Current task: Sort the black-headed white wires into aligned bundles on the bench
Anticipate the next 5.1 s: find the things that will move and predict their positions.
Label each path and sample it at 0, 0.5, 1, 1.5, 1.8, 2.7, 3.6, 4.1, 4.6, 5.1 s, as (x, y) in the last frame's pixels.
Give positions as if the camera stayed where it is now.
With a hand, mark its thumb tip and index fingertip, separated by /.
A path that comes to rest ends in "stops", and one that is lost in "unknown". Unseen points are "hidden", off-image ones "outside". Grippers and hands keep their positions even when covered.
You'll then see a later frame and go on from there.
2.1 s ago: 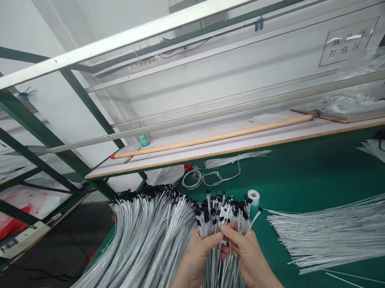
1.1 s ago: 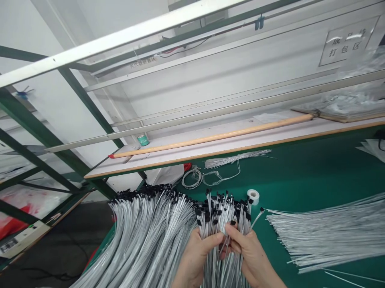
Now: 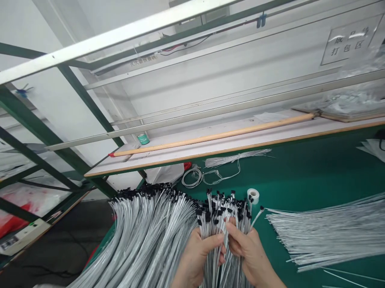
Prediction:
right hand: (227, 219)/(231, 235) (224, 222)/(231, 236) (224, 221)/(224, 222) (223, 221)/(227, 231) (221, 223)/(227, 233) (224, 220)/(235, 242) (229, 218)/(233, 235) (223, 222)/(238, 243) (223, 226)/(223, 224) (221, 226)/(228, 240)

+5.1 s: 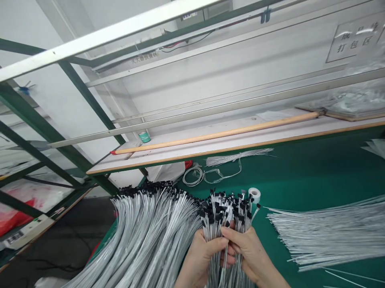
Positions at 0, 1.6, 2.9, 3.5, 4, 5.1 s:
left hand: (229, 236)/(233, 234) (220, 226)/(224, 235) (222, 228)/(227, 228) (224, 229)/(230, 233) (217, 226)/(217, 232) (223, 233)/(226, 238)
right hand: (221, 224)/(228, 239) (233, 221)/(240, 241) (221, 223)/(227, 239) (223, 221)/(238, 248) (233, 219)/(238, 232) (219, 223)/(221, 223)

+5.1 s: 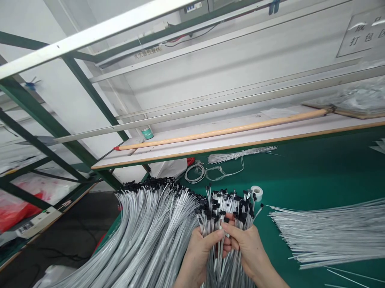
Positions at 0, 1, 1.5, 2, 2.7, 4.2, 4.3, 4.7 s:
bundle of black-headed white wires: (225, 239) (225, 240) (224, 239) (225, 239) (224, 240) (224, 242) (225, 243) (223, 247)
left hand: (225, 229)/(228, 234) (224, 231)/(228, 235) (225, 230)/(228, 235) (222, 229)/(219, 233) (224, 233)/(225, 234) (223, 229)/(226, 232) (222, 228)/(223, 229) (211, 219)/(210, 226)
right hand: (221, 219)/(223, 219) (226, 221)/(234, 232) (223, 222)/(238, 245) (229, 219)/(232, 226) (224, 222)/(227, 222) (224, 220)/(227, 222) (224, 220)/(227, 216) (217, 232)/(225, 225)

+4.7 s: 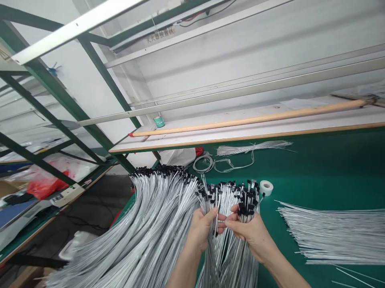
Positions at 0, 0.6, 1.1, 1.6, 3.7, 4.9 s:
bundle of black-headed white wires: (231, 232) (224, 226) (224, 229) (226, 230) stops
left hand: (220, 205)/(217, 212) (215, 191)/(215, 200) (218, 191)/(218, 197) (220, 192)/(220, 199) (228, 209)/(228, 216) (220, 207)/(221, 214)
right hand: (226, 218)/(234, 213) (221, 215)/(228, 207) (219, 223)/(225, 215) (223, 220)/(231, 213) (228, 203)/(234, 209) (231, 203)/(233, 205)

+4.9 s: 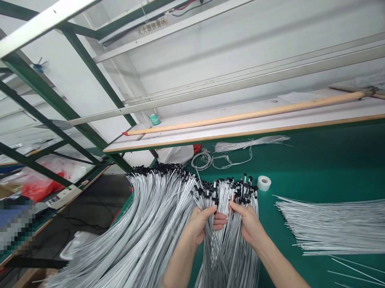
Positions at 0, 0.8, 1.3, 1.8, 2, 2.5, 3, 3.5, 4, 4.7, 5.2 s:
left hand: (218, 205)/(220, 211) (222, 204)/(223, 207) (224, 211)/(220, 210) (222, 211)/(221, 214) (228, 217)/(227, 218) (225, 213)/(226, 218) (221, 208)/(223, 220) (223, 210)/(224, 218) (220, 209)/(222, 216) (221, 212)/(220, 217) (224, 215)/(224, 220)
right hand: (230, 200)/(232, 202) (219, 212)/(224, 203) (224, 205)/(226, 203) (228, 203)/(230, 204) (220, 207)/(226, 206) (224, 206)/(226, 203) (222, 206)/(225, 204) (222, 205)/(224, 202) (223, 205)/(226, 202) (223, 207)/(229, 204) (222, 208)/(224, 211)

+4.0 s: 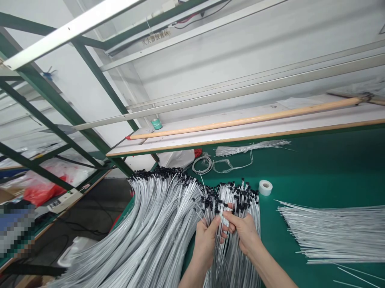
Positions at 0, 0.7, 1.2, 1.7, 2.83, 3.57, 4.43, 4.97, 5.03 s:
left hand: (221, 214)/(223, 221) (222, 217)/(222, 222) (226, 220)/(226, 226) (223, 218)/(224, 222) (228, 222)/(229, 227) (225, 218)/(228, 228) (218, 212)/(219, 221) (227, 220)/(228, 230) (226, 220)/(228, 229)
right hand: (224, 209)/(228, 207) (224, 211)/(230, 208) (224, 213)/(225, 216) (229, 210)/(230, 215) (225, 213)/(229, 214) unknown

